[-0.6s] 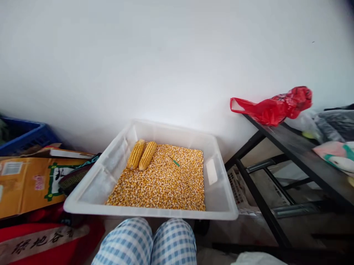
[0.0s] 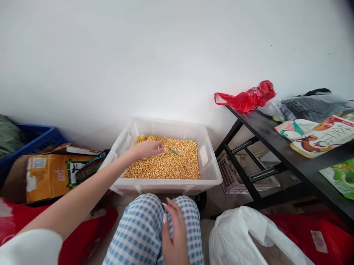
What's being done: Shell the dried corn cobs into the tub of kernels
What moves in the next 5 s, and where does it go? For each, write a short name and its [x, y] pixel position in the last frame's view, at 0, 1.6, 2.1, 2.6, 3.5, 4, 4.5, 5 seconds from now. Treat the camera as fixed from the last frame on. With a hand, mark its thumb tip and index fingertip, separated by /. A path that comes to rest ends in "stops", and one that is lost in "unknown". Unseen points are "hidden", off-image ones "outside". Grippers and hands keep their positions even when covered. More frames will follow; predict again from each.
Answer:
small green-handled screwdriver: [173, 152] [173, 152] [173, 152] [185, 142] [208, 122] [210, 126] [206, 128] [205, 128]
right hand: [169, 223]/[166, 210] [110, 223]/[105, 223] [180, 142]/[179, 145] [171, 149]/[172, 149] [208, 122]/[206, 125] [209, 126]/[206, 127] stops

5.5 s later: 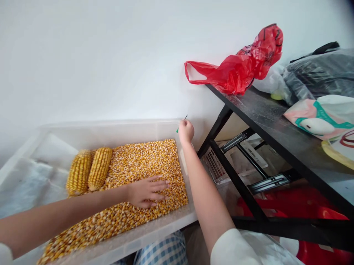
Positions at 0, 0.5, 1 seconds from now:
left hand: [154, 204]/[169, 200] [168, 174]/[176, 171] [151, 158]/[155, 148]

